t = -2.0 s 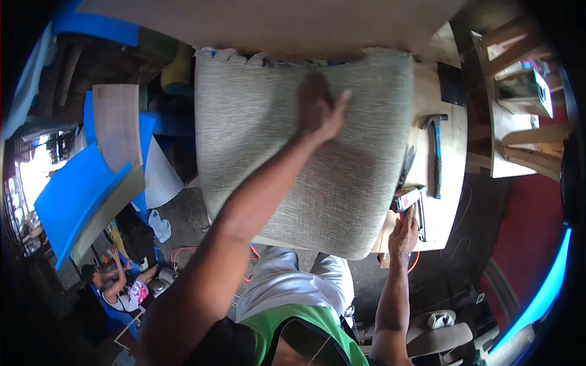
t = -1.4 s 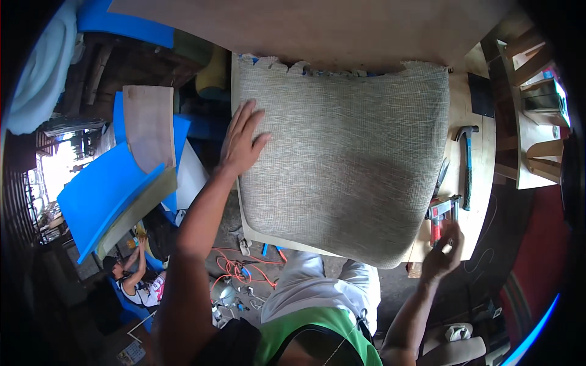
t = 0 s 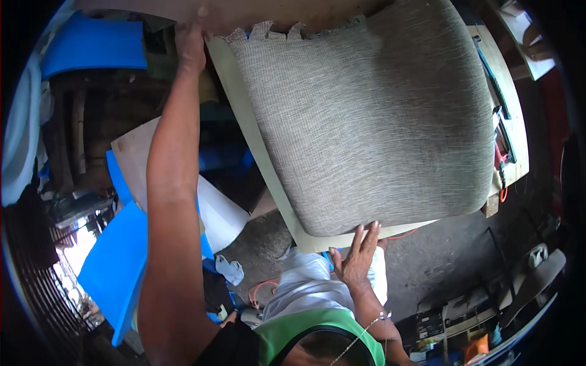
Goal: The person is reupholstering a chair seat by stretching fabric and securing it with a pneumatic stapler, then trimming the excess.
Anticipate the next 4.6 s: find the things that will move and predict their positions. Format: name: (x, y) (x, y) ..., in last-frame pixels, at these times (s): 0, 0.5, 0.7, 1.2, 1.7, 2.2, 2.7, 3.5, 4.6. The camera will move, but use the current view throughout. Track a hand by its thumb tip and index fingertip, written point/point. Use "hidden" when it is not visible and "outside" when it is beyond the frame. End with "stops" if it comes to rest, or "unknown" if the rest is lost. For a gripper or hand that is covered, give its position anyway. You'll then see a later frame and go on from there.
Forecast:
chair with gray fabric seat and plywood back: (366, 124) (338, 136) (328, 140) (357, 138) (353, 148) (345, 146) (349, 136) (363, 141) (358, 139)
right hand: (331, 249)/(363, 225) (431, 261)/(447, 252) (423, 254)/(441, 245) (343, 263)/(389, 241) (342, 256)/(395, 245) (315, 238)/(366, 212) (262, 167)/(312, 139) (240, 112)/(256, 78) (255, 150)/(270, 105)

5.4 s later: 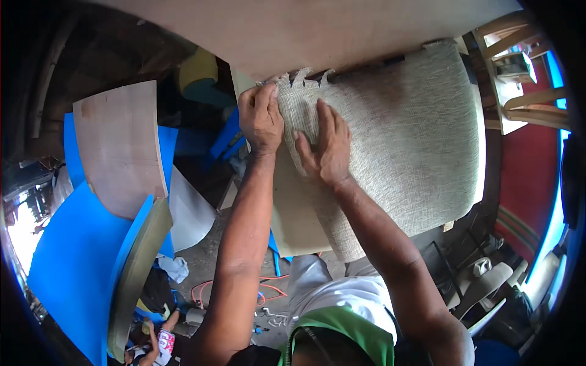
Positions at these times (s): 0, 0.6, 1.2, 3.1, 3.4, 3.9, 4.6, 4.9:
chair with gray fabric seat and plywood back: (380, 142) (388, 129) (391, 126) (381, 128) (380, 136) (376, 144) (393, 140) (386, 140)
left hand: (274, 91)/(273, 85) (291, 109)/(259, 91) (286, 107)/(286, 87) (292, 106)/(264, 87) (289, 99)/(276, 87) (289, 89)/(270, 71) (314, 111)/(247, 97) (308, 106)/(245, 108)
right hand: (300, 135)/(323, 101) (318, 95)/(319, 89) (305, 114)/(306, 101) (299, 88)/(297, 75) (324, 125)/(325, 100) (312, 193)/(323, 154) (331, 145)/(322, 117) (329, 141)/(319, 113)

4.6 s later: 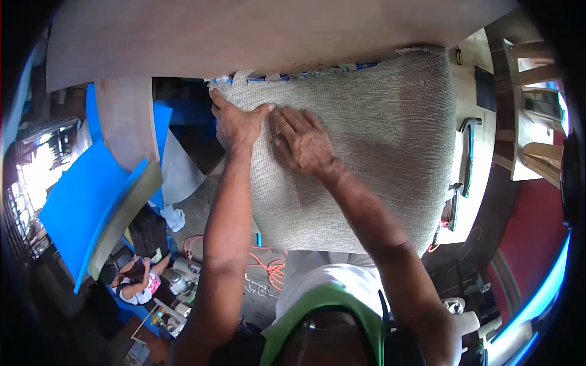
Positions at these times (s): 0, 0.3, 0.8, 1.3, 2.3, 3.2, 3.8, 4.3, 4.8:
left hand: (269, 108)/(209, 93) (266, 102)/(209, 101) (265, 101)/(218, 105) (265, 101)/(210, 102) (266, 95)/(213, 92) (260, 94)/(208, 93) (265, 93)/(212, 91) (266, 92)/(215, 89) (268, 86)/(216, 81)
right hand: (277, 142)/(278, 114) (278, 137)/(277, 109) (281, 117)/(278, 101) (279, 96)/(283, 93) (275, 120)/(278, 94) (264, 103)/(270, 89) (275, 106)/(279, 91) (280, 93)/(291, 79) (286, 84)/(288, 77)

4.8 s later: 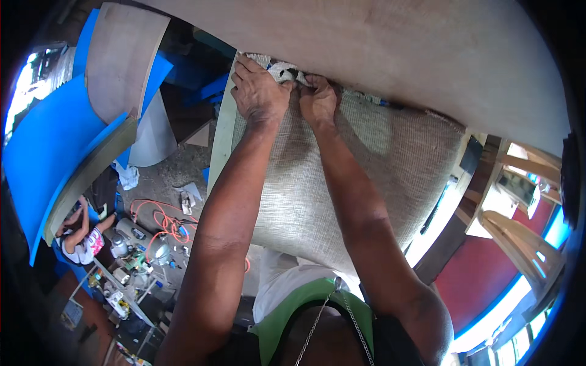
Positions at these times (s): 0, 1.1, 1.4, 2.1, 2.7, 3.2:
left hand: (288, 81)/(238, 56) (282, 89)/(227, 70) (279, 88)/(225, 70) (291, 133)/(295, 109) (280, 87)/(230, 56) (279, 90)/(227, 67)
right hand: (302, 84)/(305, 78) (283, 118)/(290, 92) (284, 120)/(291, 92) (284, 121)/(291, 93) (285, 117)/(290, 92) (281, 119)/(285, 94)

